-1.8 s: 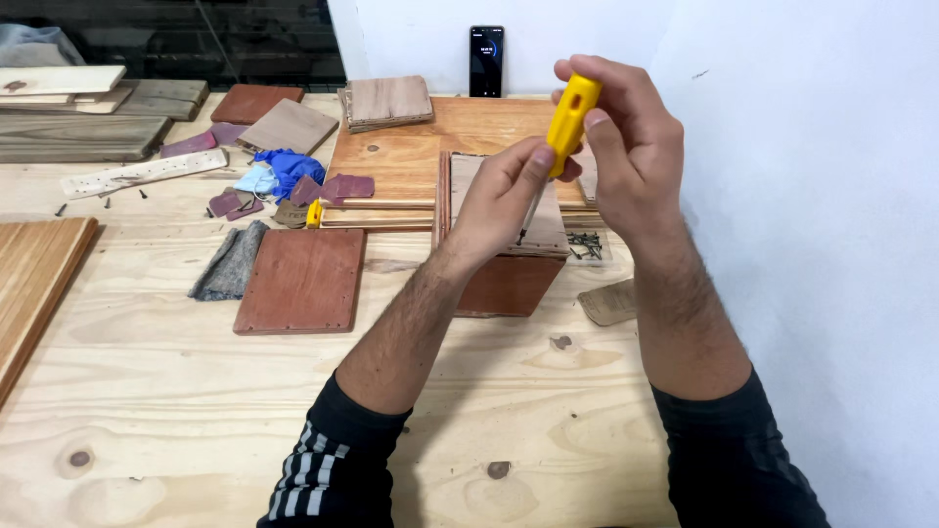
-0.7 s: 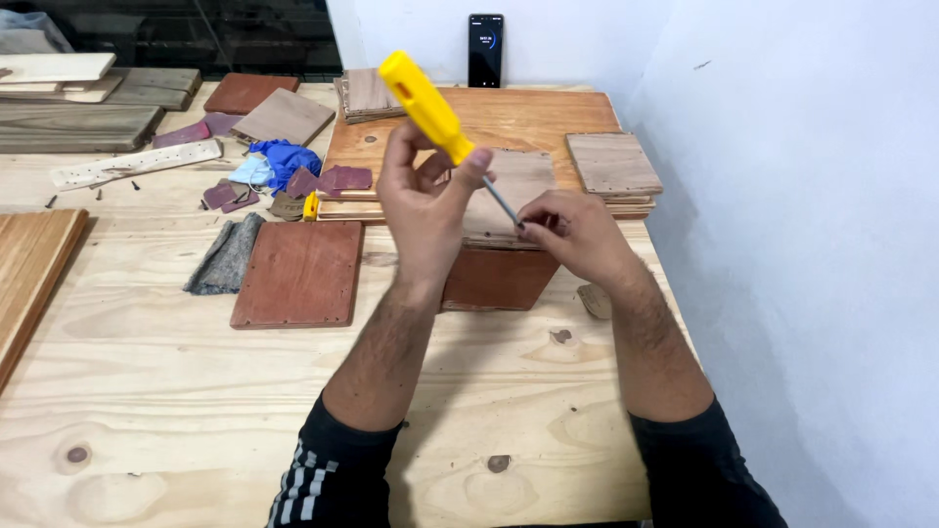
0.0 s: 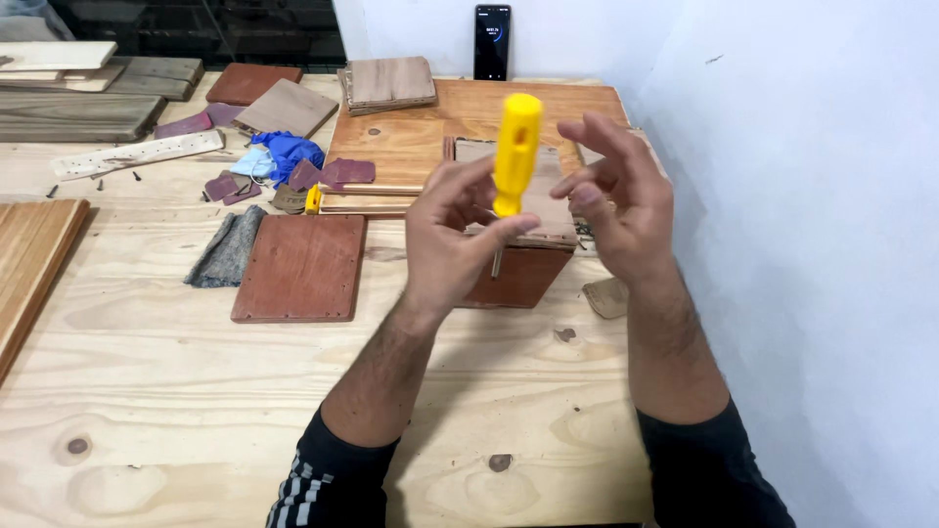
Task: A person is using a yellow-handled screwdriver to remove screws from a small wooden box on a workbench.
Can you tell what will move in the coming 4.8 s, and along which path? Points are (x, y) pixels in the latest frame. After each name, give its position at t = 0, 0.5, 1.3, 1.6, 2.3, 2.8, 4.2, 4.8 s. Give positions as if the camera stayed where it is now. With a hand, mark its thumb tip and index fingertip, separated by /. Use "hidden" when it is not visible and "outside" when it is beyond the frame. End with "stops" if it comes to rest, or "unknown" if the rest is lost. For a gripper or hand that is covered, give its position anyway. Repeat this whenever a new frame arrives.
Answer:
yellow-handled screwdriver: (512, 179) (568, 129) (549, 143) (548, 142) (529, 137) (537, 145) (533, 131) (530, 136)
left hand: (527, 213)/(488, 150) (470, 189)/(471, 177) (492, 252)/(492, 202) (496, 250)/(496, 199) (496, 249)/(496, 200) (513, 149)/(531, 163) (518, 135)/(551, 114) (520, 140)/(554, 129)
right hand: (574, 175)/(578, 125) (572, 80)/(596, 41) (550, 94)/(569, 60) (544, 93)/(566, 56) (550, 47)/(538, 114) (552, 46)/(565, 108) (548, 84)/(557, 47) (541, 95)/(544, 53)

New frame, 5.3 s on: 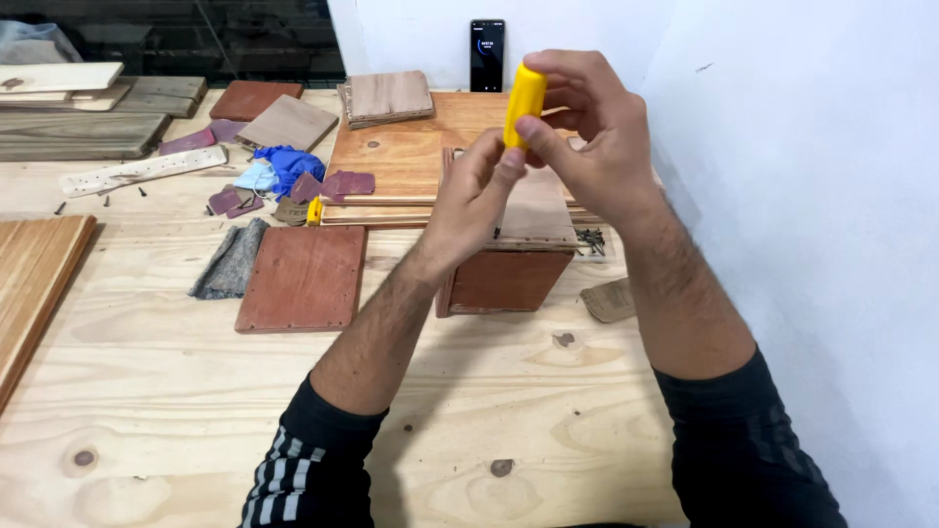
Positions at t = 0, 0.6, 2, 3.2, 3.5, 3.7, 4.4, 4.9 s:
yellow-handled screwdriver: (518, 135) (515, 147) (518, 138) (498, 133) (384, 142) (366, 148) (447, 155) (571, 167)
left hand: (530, 154)/(523, 150) (509, 144)/(539, 118) (524, 141)/(530, 105) (520, 167)/(502, 143) (409, 150)/(393, 134) (376, 159)/(375, 150) (429, 170)/(443, 161) (440, 208)/(469, 186)
right hand: (519, 114)/(542, 64) (516, 119)/(514, 79) (521, 104)/(530, 55) (578, 158)/(553, 133) (484, 236)/(500, 232) (483, 234)/(485, 227) (580, 190)/(594, 180) (579, 144)/(655, 81)

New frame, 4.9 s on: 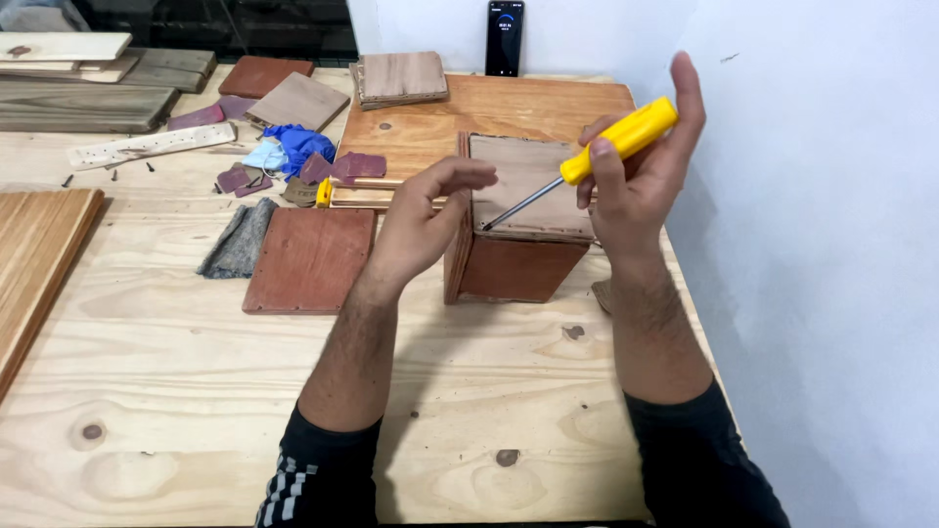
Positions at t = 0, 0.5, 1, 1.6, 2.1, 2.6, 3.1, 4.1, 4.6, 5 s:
yellow-handled screwdriver: (594, 157) (542, 134) (546, 137) (512, 139) (516, 137) (517, 126) (528, 130) (526, 124) (529, 130) (521, 124)
left hand: (456, 196)/(486, 174) (486, 247)/(495, 203) (488, 249)/(496, 202) (490, 244)/(494, 206) (529, 153)/(524, 137) (532, 151)/(521, 145) (542, 156)/(521, 156) (531, 152)/(512, 146) (544, 160)/(496, 157) (537, 153)/(494, 141)
right hand: (605, 133)/(689, 69) (533, 110)/(558, 51) (537, 110)/(564, 51) (528, 84)/(501, 55) (555, 76)/(513, 51) (556, 73)/(542, 52) (532, 106)/(547, 61) (512, 102)/(539, 49) (510, 104)/(555, 58) (495, 118)/(540, 53)

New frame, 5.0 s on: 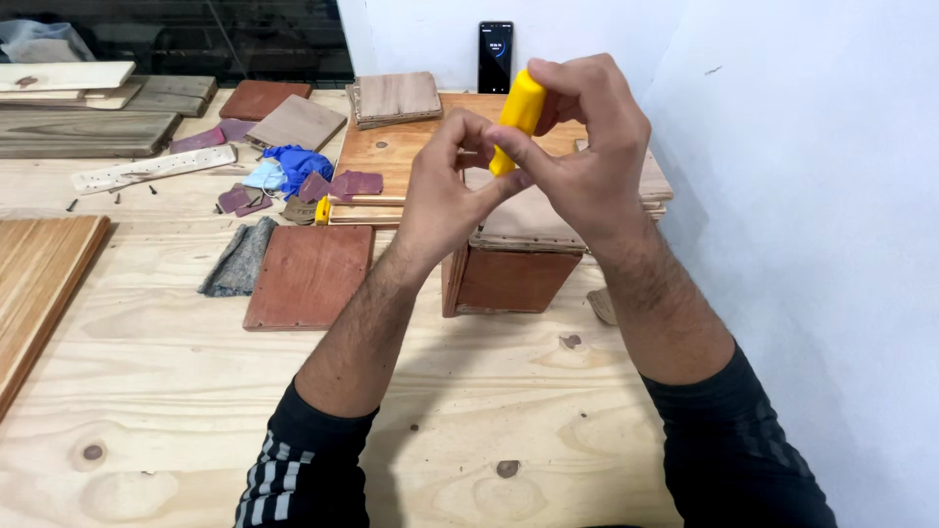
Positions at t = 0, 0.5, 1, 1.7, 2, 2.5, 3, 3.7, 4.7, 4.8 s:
yellow-handled screwdriver: (511, 138) (507, 138) (455, 130) (426, 178) (532, 201) (597, 217) (604, 219) (607, 221) (599, 176) (589, 160)
small reddish wooden box: (514, 252) (514, 252) (514, 252) (514, 252) (514, 252) (514, 252) (500, 255) (503, 285) (528, 258) (525, 259)
pale plywood box panel: (525, 208) (525, 208) (525, 208) (525, 208) (525, 208) (525, 208) (511, 213) (503, 246) (520, 207) (521, 205)
left hand: (527, 165)/(486, 154) (526, 163)/(497, 156) (495, 155)/(470, 135) (398, 160)/(449, 168) (526, 222)/(522, 177) (452, 158)/(443, 144) (431, 181)/(437, 167) (460, 312)/(472, 231) (502, 278)/(497, 208) (504, 277)/(498, 208)
right hand: (486, 133)/(525, 71) (494, 124)/(530, 79) (494, 229)/(492, 202) (601, 191)/(605, 174) (580, 165)/(563, 166) (595, 213)/(591, 206) (580, 250)/(586, 241) (573, 261)/(582, 230) (602, 142)/(644, 95) (592, 130)/(637, 78)

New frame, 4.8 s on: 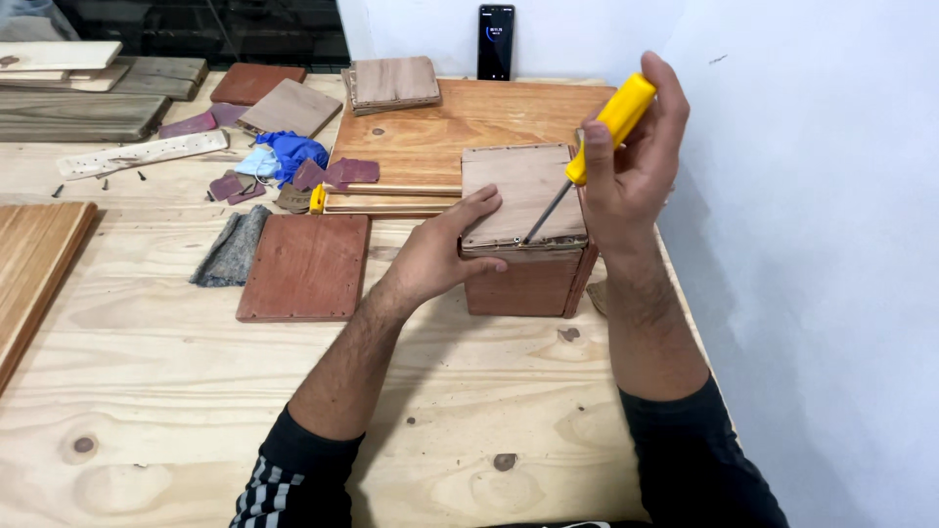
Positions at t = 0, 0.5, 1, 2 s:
yellow-handled screwdriver: (594, 151) (545, 142) (512, 156) (644, 200)
left hand: (503, 270)/(498, 199) (504, 272)/(499, 201) (520, 236)/(529, 212) (479, 189)/(487, 195)
right hand: (599, 119)/(646, 65) (533, 116)/(564, 57) (532, 125)/(510, 83) (613, 163)/(610, 160)

